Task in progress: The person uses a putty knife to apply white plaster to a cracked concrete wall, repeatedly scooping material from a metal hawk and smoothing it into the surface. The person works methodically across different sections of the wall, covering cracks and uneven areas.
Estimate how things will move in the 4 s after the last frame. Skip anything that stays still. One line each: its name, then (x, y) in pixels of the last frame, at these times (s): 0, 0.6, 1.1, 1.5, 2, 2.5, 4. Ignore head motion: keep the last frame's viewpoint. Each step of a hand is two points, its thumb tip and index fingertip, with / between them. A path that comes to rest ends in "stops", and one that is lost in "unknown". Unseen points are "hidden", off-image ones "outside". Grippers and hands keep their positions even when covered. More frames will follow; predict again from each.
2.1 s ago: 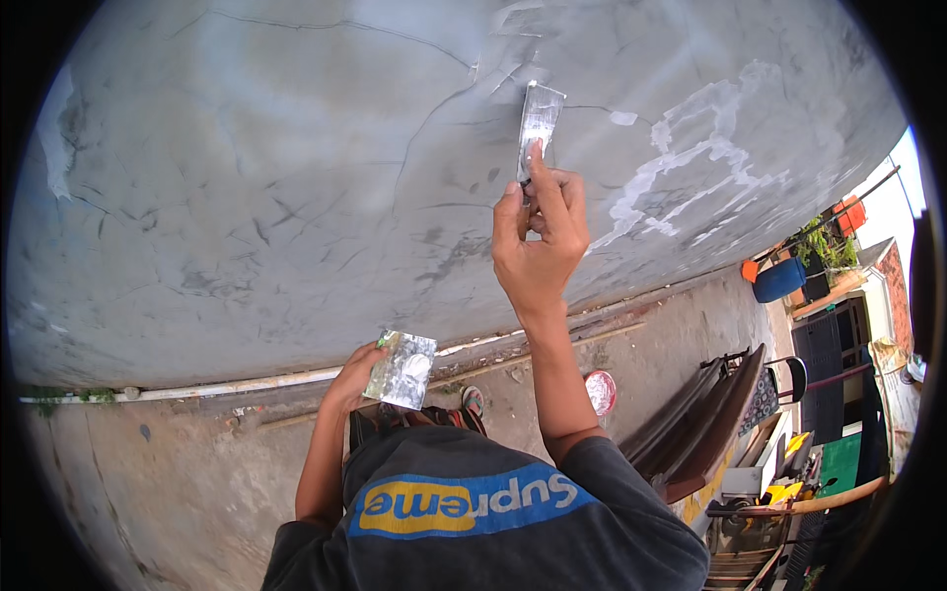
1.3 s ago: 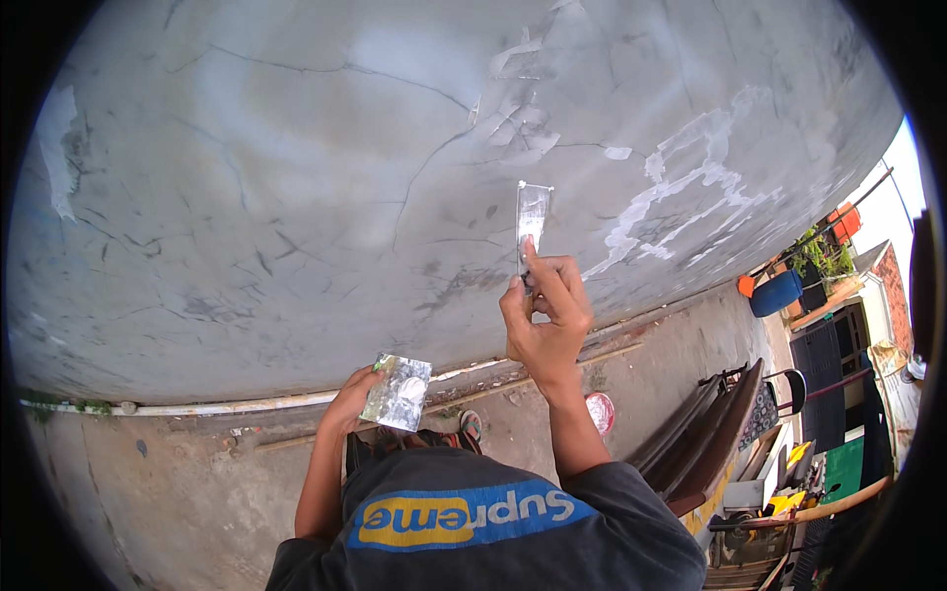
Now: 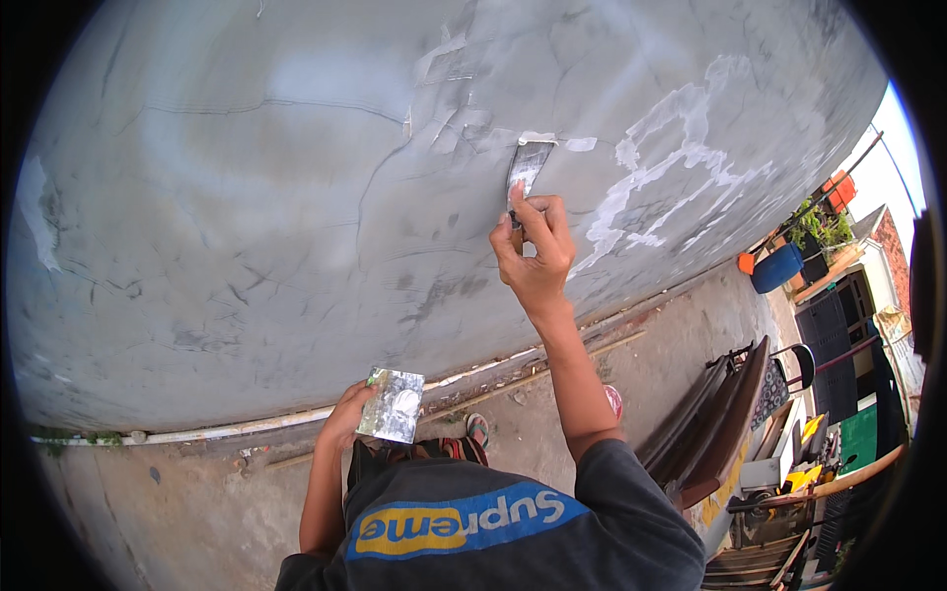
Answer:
putty knife with wooden handle: (519, 183) (520, 208) (509, 213) (528, 194) (493, 369) (450, 397) (472, 390)
square metal hawk plate with plaster: (391, 405) (395, 404) (395, 403) (396, 400) (387, 386) (400, 392) (410, 402)
left hand: (375, 385)/(380, 381) (380, 381)/(389, 381) (380, 380)/(390, 380) (379, 379)/(390, 378) (365, 365)/(381, 360) (378, 372)/(395, 366) (398, 378)/(409, 381)
right hand: (506, 218)/(510, 181) (514, 251)/(509, 212) (499, 244)/(500, 214) (517, 227)/(521, 193) (519, 369)/(489, 350) (471, 422)/(449, 404) (499, 397)/(474, 386)

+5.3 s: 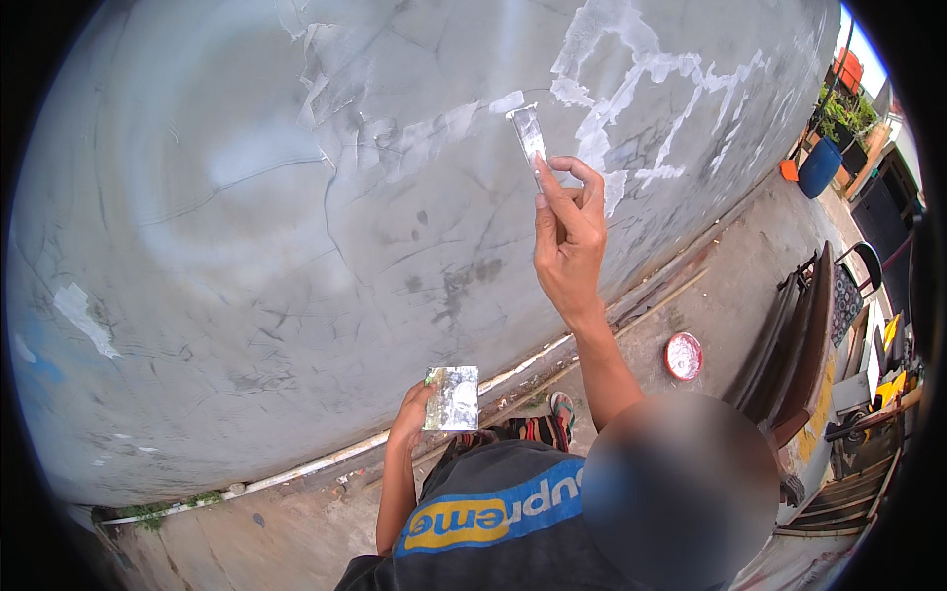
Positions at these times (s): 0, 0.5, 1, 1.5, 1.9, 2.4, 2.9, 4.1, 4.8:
putty knife with wooden handle: (536, 154) (493, 177) (498, 180) (519, 171) (547, 138) (526, 139) (572, 103) (516, 178) (485, 340)
left hand: (432, 384)/(437, 381) (427, 384)/(438, 384) (431, 378)/(441, 377) (424, 377)/(433, 377) (427, 375)/(438, 376) (427, 375)/(437, 375) (427, 378)/(437, 377) (429, 378)/(438, 378) (415, 375)/(424, 371)
right hand: (541, 204)/(533, 159) (499, 226)/(482, 180) (512, 233)/(490, 185) (520, 210)/(511, 171) (558, 199)/(537, 148) (511, 186)/(518, 136) (581, 158)/(568, 110) (518, 230)/(510, 181) (497, 340)/(467, 320)

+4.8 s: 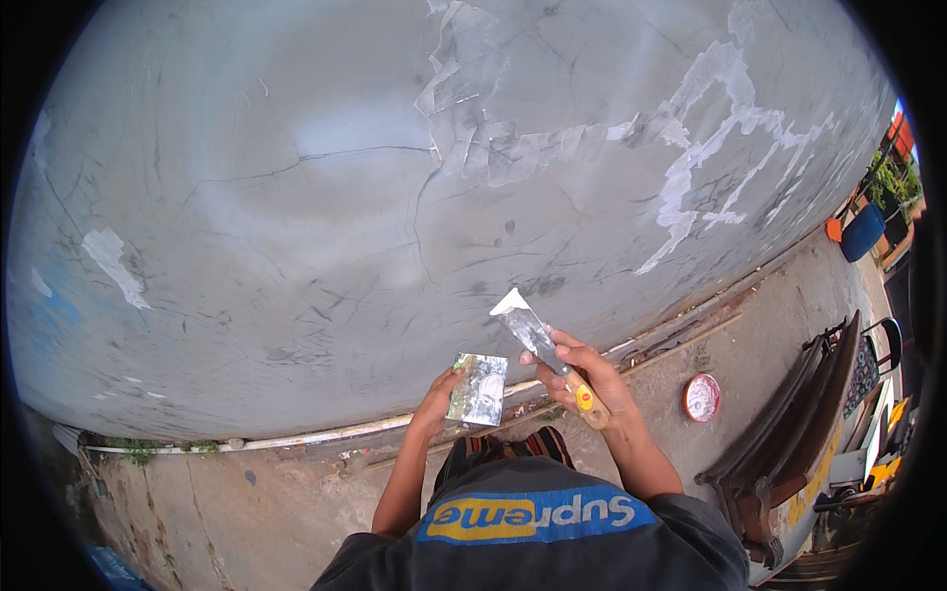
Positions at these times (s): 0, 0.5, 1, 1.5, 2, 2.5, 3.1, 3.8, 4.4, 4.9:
putty knife with wooden handle: (545, 350) (505, 160) (538, 141) (493, 159) (464, 176) (475, 186) (457, 206) (496, 255) (506, 231) (493, 217)
square metal hawk plate with plaster: (476, 389) (477, 402) (499, 408) (514, 406) (484, 402) (432, 402) (438, 403) (420, 417) (418, 409) (427, 409)
left hand: (457, 369)/(466, 367) (450, 389)/(454, 385) (471, 404)/(474, 395) (488, 411)/(492, 398) (457, 394)/(457, 389) (407, 387)/(412, 383) (414, 386)/(428, 383) (397, 402)/(410, 396) (393, 394)/(406, 391) (401, 391)/(413, 387)
right hand: (557, 352)/(531, 327) (564, 183)/(502, 163) (603, 166)/(539, 145) (544, 161)/(493, 166) (503, 201)/(461, 185) (505, 231)/(460, 196) (460, 259)/(445, 214) (509, 279)/(476, 255) (540, 271)/(496, 243) (533, 238)/(492, 223)

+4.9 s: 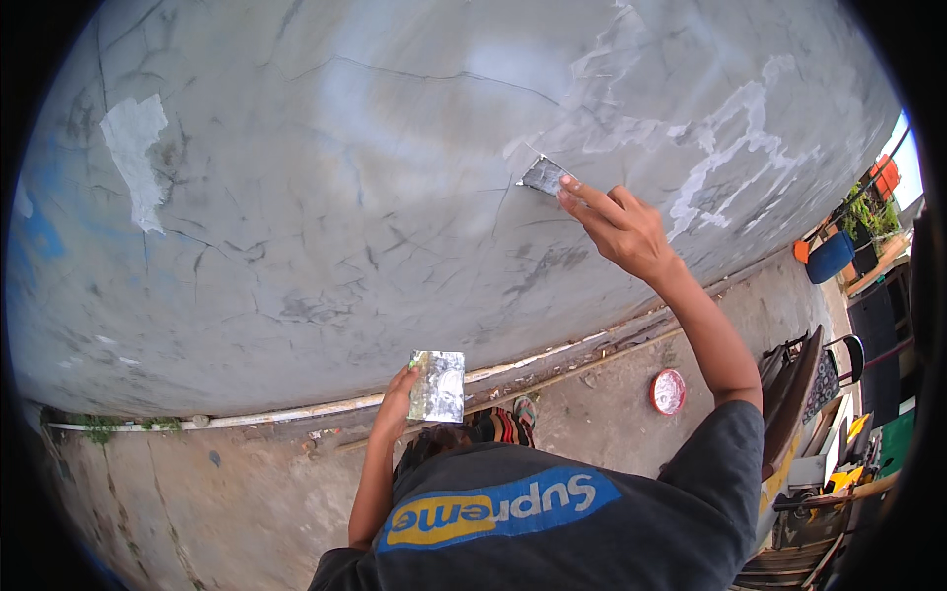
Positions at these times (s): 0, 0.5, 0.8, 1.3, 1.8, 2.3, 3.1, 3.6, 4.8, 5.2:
putty knife with wooden handle: (562, 188) (577, 201) (552, 183) (564, 163) (545, 198) (546, 199) (563, 196) (557, 189) (579, 186) (527, 251)
right hand: (593, 212)/(565, 192) (603, 226)/(576, 211) (596, 219)/(561, 197) (604, 208)/(575, 182) (575, 221)/(554, 205) (576, 217)/(556, 210) (594, 212)/(570, 204) (598, 225)/(572, 210) (588, 222)/(576, 197) (533, 287)/(522, 263)

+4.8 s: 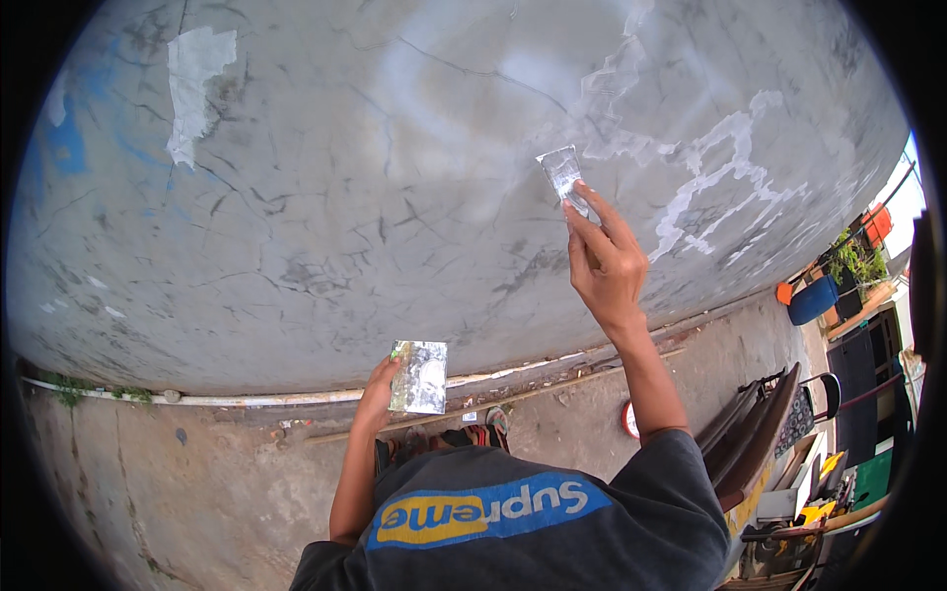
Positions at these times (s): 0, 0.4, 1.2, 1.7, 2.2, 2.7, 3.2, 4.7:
putty knife with wooden handle: (571, 191) (515, 250) (496, 388) (554, 389) (582, 429) (621, 404) (621, 381) (584, 378)
square metal hawk plate with plaster: (417, 377) (417, 373) (443, 368) (490, 372) (521, 407) (536, 409) (517, 390) (509, 389)
left hand: (399, 355)/(405, 353) (396, 353)/(398, 351) (423, 343)/(443, 343) (476, 350)/(497, 352) (503, 392)/(523, 393) (522, 405)/(539, 402) (504, 367)/(506, 363) (502, 369)/(505, 372)
right hand: (576, 226)/(568, 199) (517, 285)/(510, 260) (509, 406)/(490, 394) (571, 386)/(557, 381) (594, 421)/(588, 422) (634, 412)/(619, 402) (635, 384)/(622, 369) (592, 382)/(581, 368)

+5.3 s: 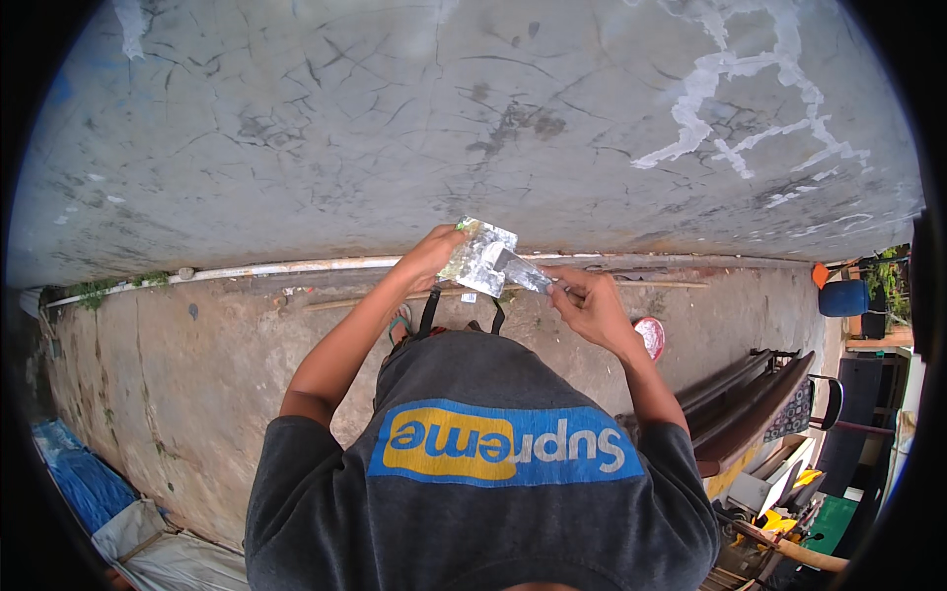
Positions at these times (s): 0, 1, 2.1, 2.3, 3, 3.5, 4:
putty knife with wooden handle: (542, 282) (558, 270) (509, 67) (484, 25) outside outside outside
square metal hawk plate with plaster: (478, 256) (475, 263) (250, 80) (251, 103) stops
left hand: (469, 231)/(475, 237) (469, 237)/(476, 242) (244, 40)/(285, 43) (250, 62)/(288, 66) (249, 68)/(287, 69) (248, 69)/(290, 69) (250, 67)/(295, 63)
right hand: (556, 288)/(545, 268) (569, 272)/(552, 255) (497, 84)/(522, 54) (464, 47)/(502, 16) (446, 10)/outside (436, 39)/outside (464, 30)/outside

